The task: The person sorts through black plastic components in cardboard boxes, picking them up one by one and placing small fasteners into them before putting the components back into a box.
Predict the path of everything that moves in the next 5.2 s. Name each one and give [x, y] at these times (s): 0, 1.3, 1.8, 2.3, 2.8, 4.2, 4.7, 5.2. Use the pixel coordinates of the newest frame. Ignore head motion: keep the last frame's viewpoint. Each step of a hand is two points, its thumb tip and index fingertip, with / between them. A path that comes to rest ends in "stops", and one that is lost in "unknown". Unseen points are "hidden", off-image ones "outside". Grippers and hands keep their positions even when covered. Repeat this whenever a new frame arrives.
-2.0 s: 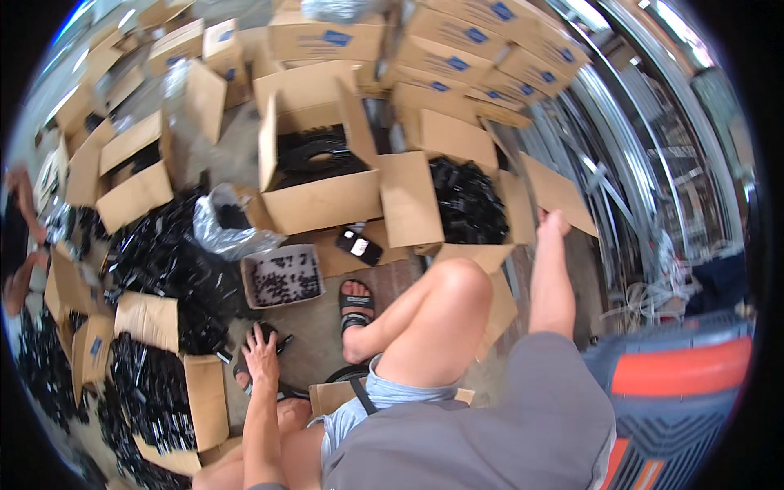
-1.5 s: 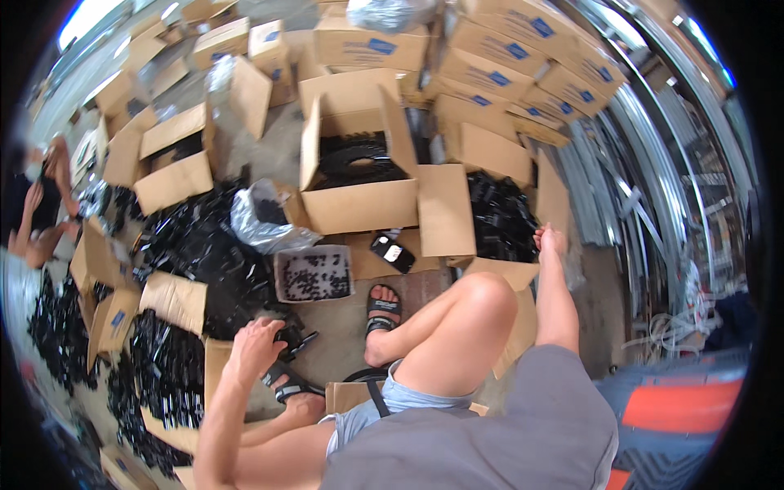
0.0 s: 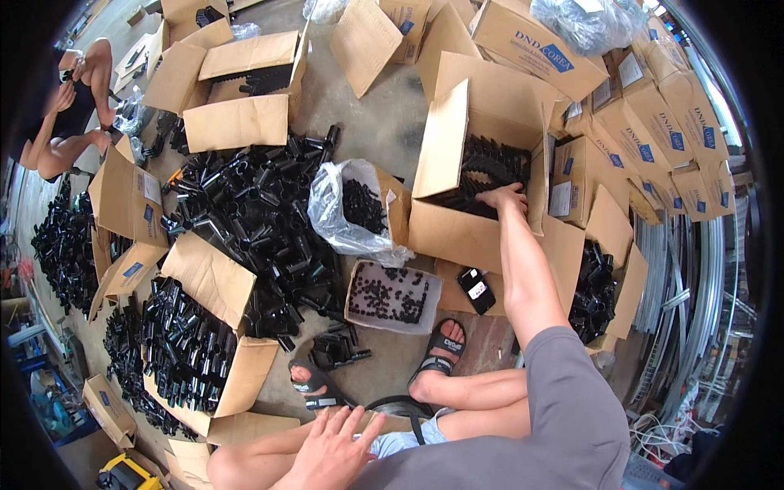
stack of black components: [490, 171] [488, 175] [490, 177] [502, 175] [454, 285] [379, 357] stops
stack of black components: hidden hidden hidden [458, 195] [458, 195] [458, 195] [469, 191] [482, 186]
left hand: [367, 453]/[376, 413] [375, 454]/[386, 413] [373, 454]/[386, 412] [367, 452]/[380, 410] [366, 472]/[380, 439] [373, 483]/[379, 448] [389, 462]/[399, 427] [372, 444]/[379, 416]
right hand: [478, 200]/[524, 185] [481, 204]/[517, 188] [489, 203]/[520, 187] [512, 164]/[500, 175] [466, 273]/[426, 273] [488, 195]/[498, 193] [431, 182]/[450, 178] [475, 175]/[485, 175]

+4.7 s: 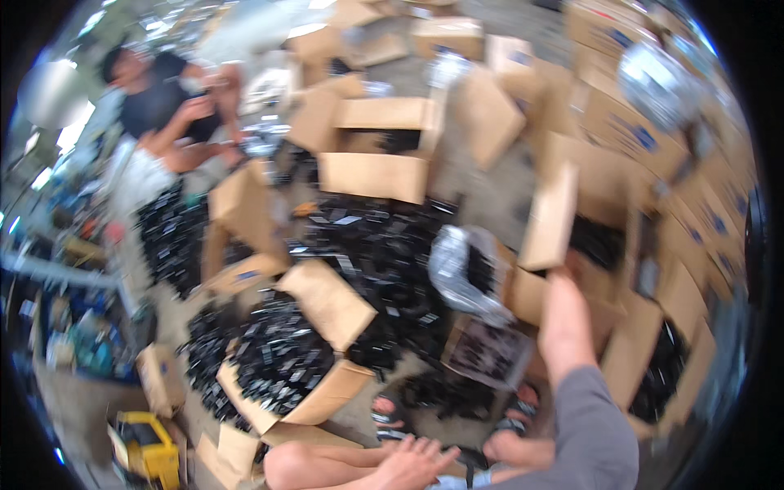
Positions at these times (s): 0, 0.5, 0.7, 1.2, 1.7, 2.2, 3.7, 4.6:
stack of black components: [572, 264] [583, 260] [588, 259] [471, 409] [467, 402] [467, 402] hidden hidden
left hand: [441, 489]/[463, 460] [436, 468]/[453, 444] outside/[455, 464] [387, 481]/[396, 448] [394, 458]/[403, 421] [359, 388]/[357, 395] unknown
right hand: [540, 254]/[556, 252] [579, 251]/[586, 252] [590, 250]/[588, 252] [470, 415]/[499, 401] [498, 377]/[489, 374] [536, 393]/[517, 406] unknown

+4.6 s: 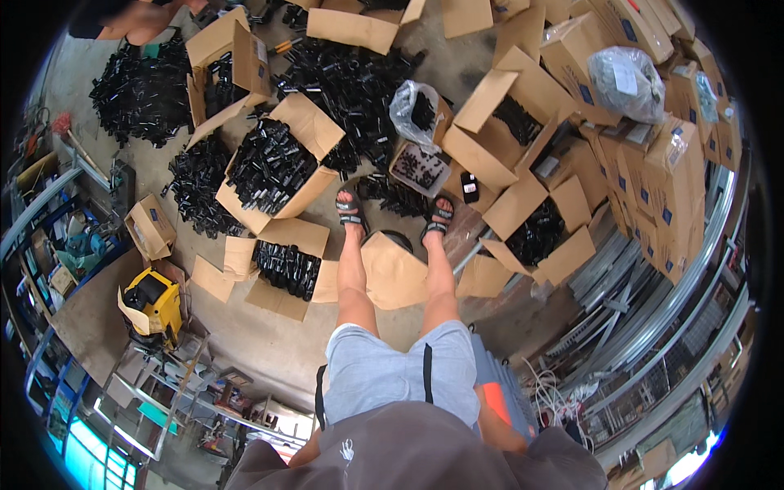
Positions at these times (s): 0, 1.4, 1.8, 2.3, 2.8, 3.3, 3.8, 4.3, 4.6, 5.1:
left hand: [329, 388]/[326, 388] [360, 218]/[359, 216] [330, 331]/[330, 332] [356, 220]/[345, 212] [303, 176]/[300, 173] unknown
right hand: [464, 385]/[460, 388] [436, 305]/[438, 299] [467, 315]/[468, 313] [462, 312]/[468, 308] [487, 308]/[492, 302] [484, 293]/[487, 290] [485, 296]/[488, 292] [471, 303]/[475, 299] [477, 294]/[479, 289] [474, 291]/[477, 287]

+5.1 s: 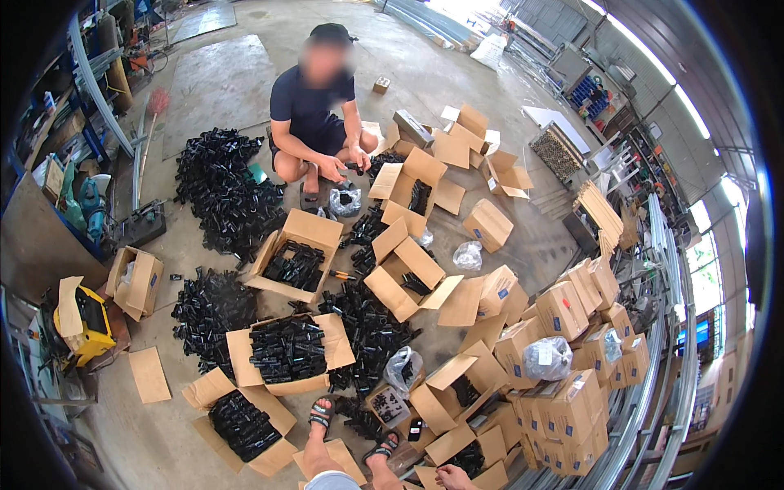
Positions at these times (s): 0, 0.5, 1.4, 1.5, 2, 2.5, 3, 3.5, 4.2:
black pipe joint half: hidden hidden hidden hidden hidden hidden hidden [342, 400] [391, 408]
black pipe joint half: hidden hidden hidden hidden hidden hidden hidden [380, 432] [407, 418]
left hand: [343, 119]/[342, 116] [297, 453]/[294, 452] [395, 414]/[392, 414] [397, 409]/[396, 407] [391, 400]/[390, 395] [385, 411]/[385, 404] [342, 407]/[340, 406] [342, 408]/[342, 405] [397, 403]/[395, 405]
right hand: [437, 470]/[437, 470] [416, 474]/[413, 477] [396, 417]/[392, 419] [406, 409]/[403, 411] [401, 416]/[397, 416] [401, 424]/[404, 424] [386, 426]/[387, 423] [381, 437]/[381, 436] [412, 414]/[407, 418]

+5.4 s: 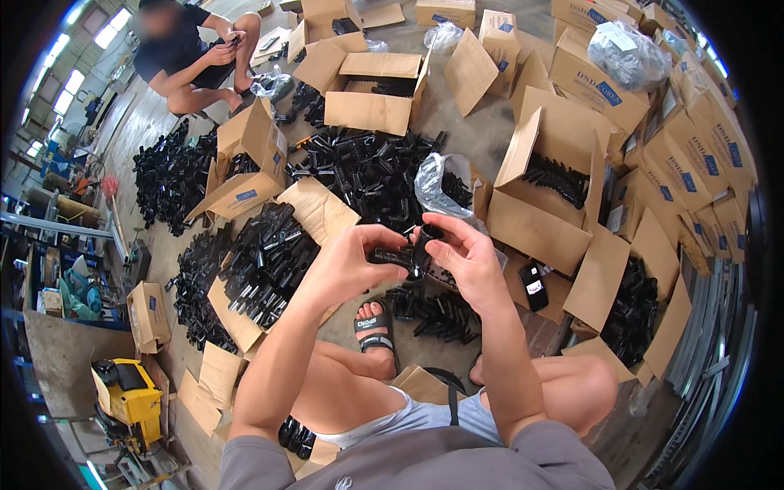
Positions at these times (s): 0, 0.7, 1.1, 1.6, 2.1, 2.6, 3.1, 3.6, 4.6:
black pipe joint half: [390, 256] [397, 217] [390, 223] [366, 229] [343, 213] [342, 207] [321, 201] [340, 209] [352, 212]
black pipe joint half: [421, 251] [436, 233] [428, 240] [401, 248] [363, 208] [362, 209] [354, 194] [376, 202] [408, 225]
small black bolt: hidden hidden hidden hidden hidden hidden [407, 207] [383, 225] [415, 240]
left hand: [400, 276]/[401, 242] [403, 230]/[400, 203] [404, 239]/[398, 210] [377, 248]/[374, 215] [351, 235]/[340, 194] [343, 227]/[335, 194] [307, 189]/[325, 186] [324, 196]/[341, 187] [366, 232]/[363, 184]
right hand: [428, 244]/[424, 219] [459, 227]/[450, 211] [447, 236]/[438, 218] [418, 247]/[412, 223] [454, 187]/[454, 187] [452, 191]/[454, 191] [412, 212]/[416, 201] [383, 233]/[392, 225] [417, 238]/[415, 226]

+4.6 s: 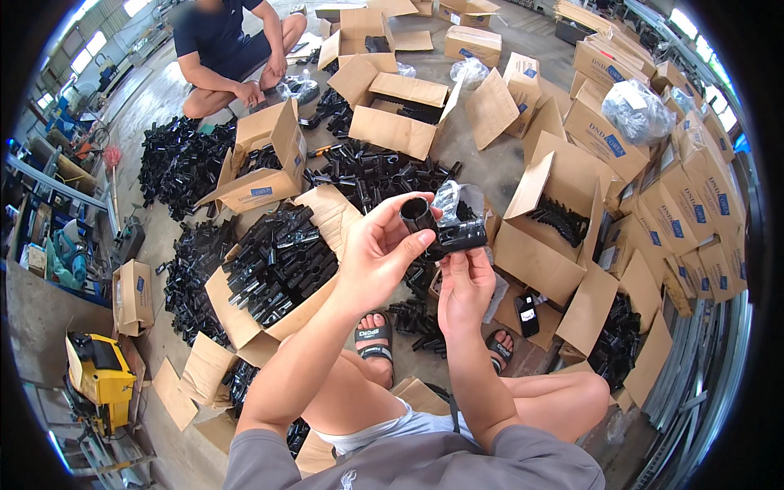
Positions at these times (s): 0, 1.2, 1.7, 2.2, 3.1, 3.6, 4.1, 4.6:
black pipe joint half: [420, 217] [440, 236] [431, 263] [416, 259] [414, 233] [402, 223] [411, 209] [413, 209]
black pipe joint half: [459, 236] [467, 237] [442, 249] [417, 239] [416, 216] [408, 210] [419, 201] [422, 200]
small black nut: hidden hidden hidden hidden hidden [458, 267] [427, 219] [424, 219]
left hand: [433, 235]/[431, 195] [438, 257]/[445, 217] [432, 247]/[441, 252] [400, 239]/[413, 245] [407, 221]/[404, 221] [400, 217]/[397, 214] [414, 215]/[407, 207] [415, 217]/[407, 206]
right hand: [460, 249]/[458, 240] [469, 250]/[458, 246] [444, 254]/[441, 249] [491, 259]/[489, 261] [472, 292]/[469, 291] [459, 264]/[460, 263] [430, 222]/[435, 213] [424, 224]/[431, 216]

